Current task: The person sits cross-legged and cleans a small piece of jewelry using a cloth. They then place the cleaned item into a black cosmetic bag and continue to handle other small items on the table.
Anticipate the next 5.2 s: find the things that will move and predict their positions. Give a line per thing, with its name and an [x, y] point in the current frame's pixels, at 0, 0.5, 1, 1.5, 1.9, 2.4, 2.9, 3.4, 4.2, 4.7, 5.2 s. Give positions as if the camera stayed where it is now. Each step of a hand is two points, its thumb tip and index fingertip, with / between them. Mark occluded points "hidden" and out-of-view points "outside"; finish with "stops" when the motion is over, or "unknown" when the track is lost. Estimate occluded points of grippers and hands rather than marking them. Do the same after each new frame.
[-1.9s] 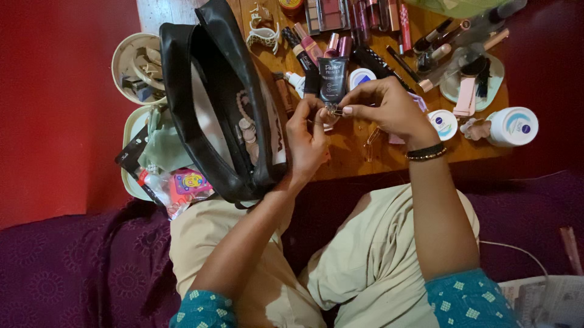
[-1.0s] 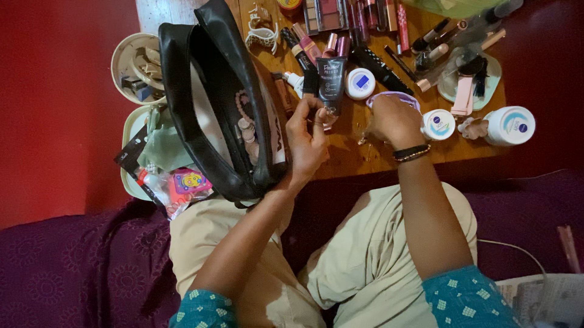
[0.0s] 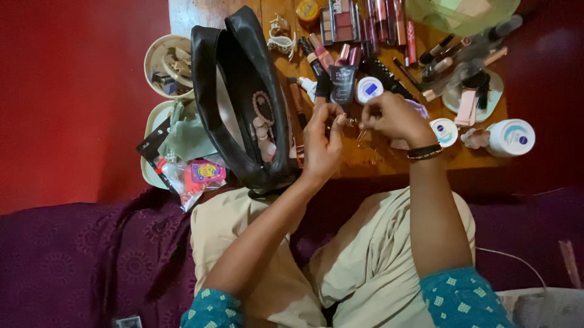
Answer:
bunch of safety pins: [349, 121] [345, 114] [360, 99] [359, 98] [358, 100] [359, 99] [357, 97] [353, 95] stops
single safety pin: [362, 126] [381, 81] [379, 77] [381, 68] [378, 75] [374, 79] [374, 76] [363, 85] hidden hidden hidden
single safety pin: [375, 159] [375, 159] [375, 159] [375, 159] [375, 159] [375, 159] [375, 159] [375, 159] [375, 159] [370, 127] [364, 89]
left hand: [341, 114]/[339, 115] [339, 104]/[340, 109] [351, 95]/[349, 96] [351, 98]/[349, 100] [348, 105]/[352, 97] [348, 103]/[350, 96] [350, 98]/[348, 94] [345, 93]/[343, 93] stops
right hand: [364, 122]/[364, 120] [375, 88]/[376, 85] [372, 88]/[370, 90] [378, 82]/[378, 86] [375, 85]/[375, 89] [375, 86]/[374, 90] [375, 85]/[375, 89] [365, 93]/[365, 99] [373, 144]/[374, 143] [375, 146]/[374, 140] [366, 94]/[367, 89]

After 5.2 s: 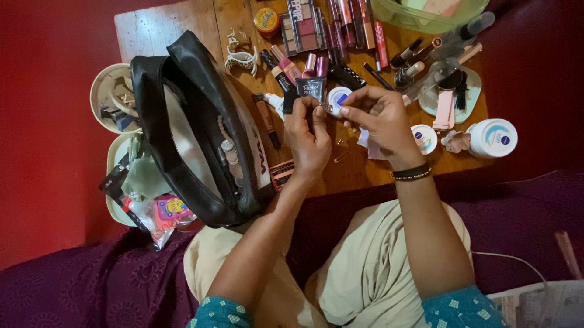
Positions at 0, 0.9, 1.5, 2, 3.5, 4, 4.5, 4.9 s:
single safety pin: [342, 143] [342, 143] [342, 143] [338, 137] [356, 93] [349, 102] [343, 104] [340, 106]
left hand: [319, 105]/[317, 107] [319, 116]/[321, 109] [319, 114]/[319, 109] [317, 106]/[315, 106] [321, 110]/[320, 111] [327, 116]/[326, 111] stops
right hand: [345, 108]/[345, 103] [352, 103]/[346, 100] [349, 105]/[345, 102] [348, 143]/[335, 129] [360, 95]/[362, 84] [357, 94]/[356, 87] [349, 106]/[350, 90] [347, 106]/[350, 93]

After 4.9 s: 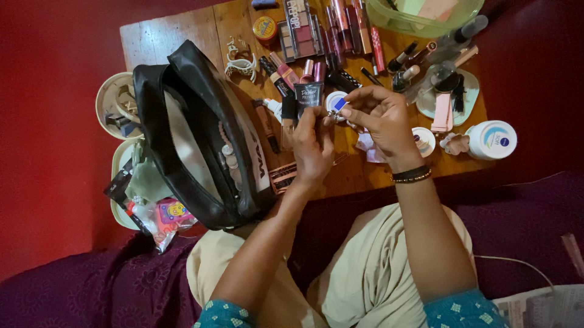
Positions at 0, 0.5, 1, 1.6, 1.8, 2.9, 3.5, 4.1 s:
single safety pin: [339, 160] [339, 160] [339, 160] [339, 160] [339, 160] [340, 148] [349, 95] [355, 99]
left hand: [323, 122]/[323, 115] [325, 123]/[325, 116] [324, 123]/[325, 115] [325, 122]/[325, 115] [325, 121]/[325, 117] [312, 108]/[310, 110] [317, 111]/[318, 111] [320, 123]/[323, 112]
right hand: [346, 111]/[349, 99] [346, 112]/[349, 98] [345, 113]/[348, 100] [345, 114]/[346, 101] [345, 111]/[344, 104] [340, 146]/[342, 132] [351, 107]/[351, 94] [352, 106]/[352, 103]

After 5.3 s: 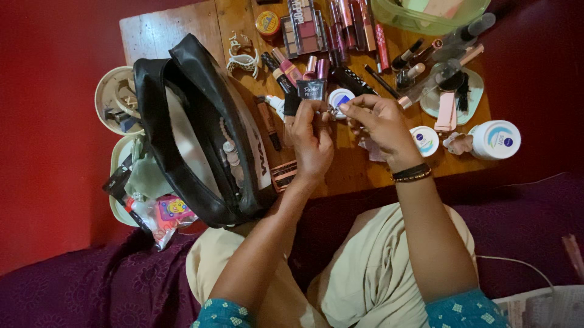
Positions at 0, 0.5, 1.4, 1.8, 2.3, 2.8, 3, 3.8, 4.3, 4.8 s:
bunch of safety pins: [332, 111] [334, 112] [335, 116] [335, 118] [335, 117] [335, 120] [335, 120] [336, 120] [339, 115] [344, 117]
left hand: [320, 118]/[322, 112] [325, 113]/[324, 112] [331, 108]/[330, 112] [332, 112]/[329, 112] [330, 109]/[329, 113] [332, 109]/[334, 114] [332, 108]/[335, 113] [335, 108]/[336, 110] [343, 116]/[343, 100] [339, 113]/[349, 110]
right hand: [346, 108]/[346, 112] [344, 110]/[341, 103] [342, 115]/[343, 109] [341, 117]/[343, 111] [344, 119]/[340, 113] [341, 119]/[341, 110] [341, 117]/[342, 110] [341, 120]/[345, 111] [346, 113]/[351, 106] [348, 109]/[351, 102]

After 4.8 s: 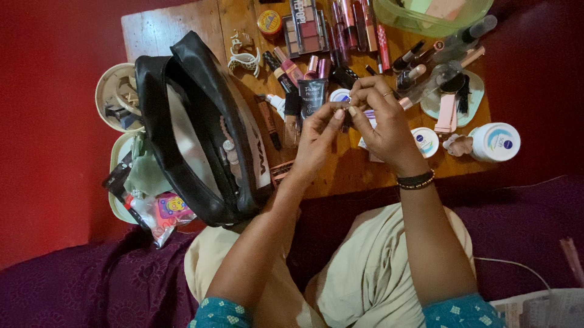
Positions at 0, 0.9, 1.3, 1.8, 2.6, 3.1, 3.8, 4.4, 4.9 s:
bunch of safety pins: [346, 117] [340, 112] [340, 115] [342, 116] [343, 113] [348, 119] [347, 125] [346, 129] [342, 130]
left hand: [342, 112]/[351, 109] [332, 108]/[344, 116] [335, 109]/[345, 118] [335, 110]/[347, 118] [342, 114]/[351, 116] [343, 114]/[357, 117] [343, 114]/[357, 114] [345, 115]/[358, 120] [343, 116]/[354, 120]
right hand: [350, 109]/[353, 102] [344, 111]/[339, 93] [346, 115]/[342, 99] [348, 114]/[345, 103] [352, 116]/[351, 103] [357, 112]/[353, 105] stops

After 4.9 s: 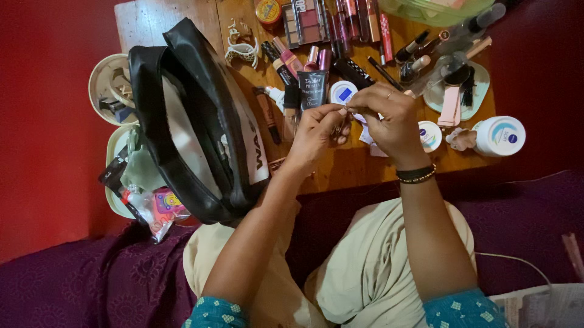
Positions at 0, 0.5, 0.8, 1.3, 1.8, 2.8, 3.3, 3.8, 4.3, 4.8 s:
bunch of safety pins: [341, 125] [342, 125] [342, 125] [343, 124] [337, 111] [344, 122] [340, 127] stops

